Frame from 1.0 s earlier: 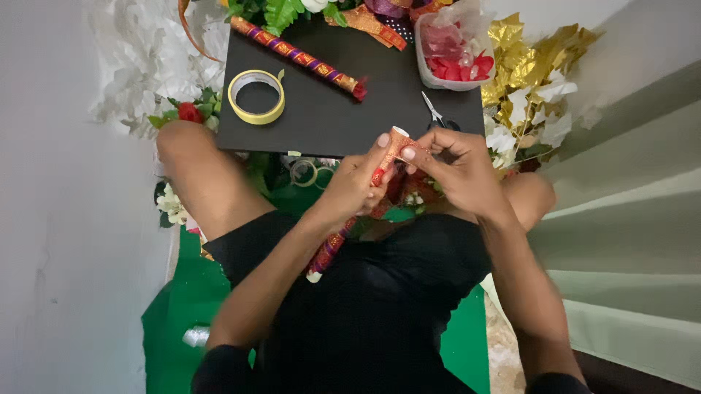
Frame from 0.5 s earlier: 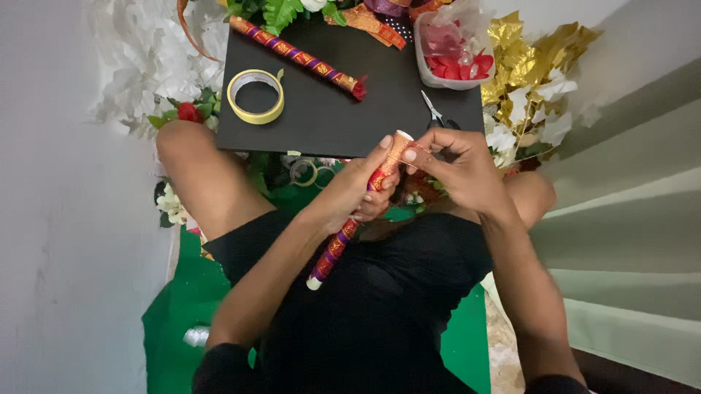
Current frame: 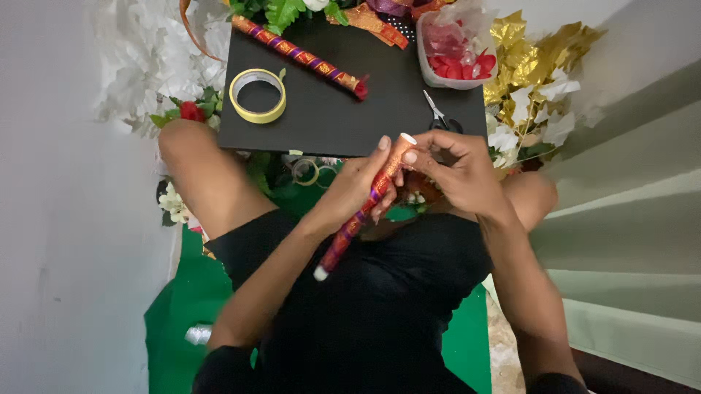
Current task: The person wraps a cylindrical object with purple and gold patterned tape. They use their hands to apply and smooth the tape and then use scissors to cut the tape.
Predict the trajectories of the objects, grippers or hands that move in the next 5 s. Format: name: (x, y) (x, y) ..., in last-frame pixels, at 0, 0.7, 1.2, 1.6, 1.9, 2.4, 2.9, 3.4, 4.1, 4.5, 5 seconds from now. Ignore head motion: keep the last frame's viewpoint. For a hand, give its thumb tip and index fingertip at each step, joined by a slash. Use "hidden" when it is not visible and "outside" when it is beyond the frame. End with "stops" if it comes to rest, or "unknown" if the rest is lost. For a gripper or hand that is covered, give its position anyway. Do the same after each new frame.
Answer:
red and purple wrapped stick: (364, 207) (357, 202) (359, 209) (360, 212) (356, 215) (357, 210) (355, 213) (351, 216) (291, 270) (274, 272) (276, 272)
left hand: (389, 137)/(400, 185) (389, 138)/(390, 183) (389, 136)/(388, 188) (382, 131)/(393, 187) (389, 131)/(387, 189) (389, 149)/(394, 187) (384, 146)/(388, 188) (377, 141)/(380, 189) (313, 203)/(321, 226) (281, 204)/(299, 226) (282, 203)/(301, 226)
right hand: (402, 155)/(400, 152) (405, 148)/(410, 162) (403, 146)/(407, 164) (400, 151)/(406, 164) (399, 157)/(400, 152) (397, 157)/(401, 159) (398, 152)/(403, 162) (391, 153)/(397, 153) (319, 197)/(319, 195) (308, 159)/(310, 165) (305, 156)/(309, 164)

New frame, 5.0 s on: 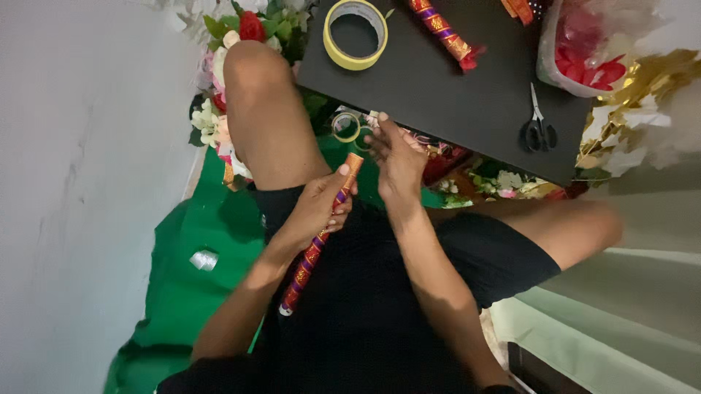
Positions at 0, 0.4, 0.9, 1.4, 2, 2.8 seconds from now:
red and purple wrapped stick: (321, 234) (325, 228) (408, 218) (425, 224) (422, 219) (411, 223)
small piece of yellow tape: (375, 114) (380, 112) (476, 162) (493, 166) (486, 168) hidden
left hand: (347, 164)/(357, 192) (351, 155)/(358, 186) (456, 154)/(454, 182) (476, 164)/(473, 192) (469, 169)/(464, 192) (463, 151)/(461, 193)
right hand: (380, 117)/(379, 127) (385, 116)/(385, 122) (474, 160)/(479, 163) (479, 161)/(485, 166) (480, 163)/(485, 169) (472, 163)/(468, 149)

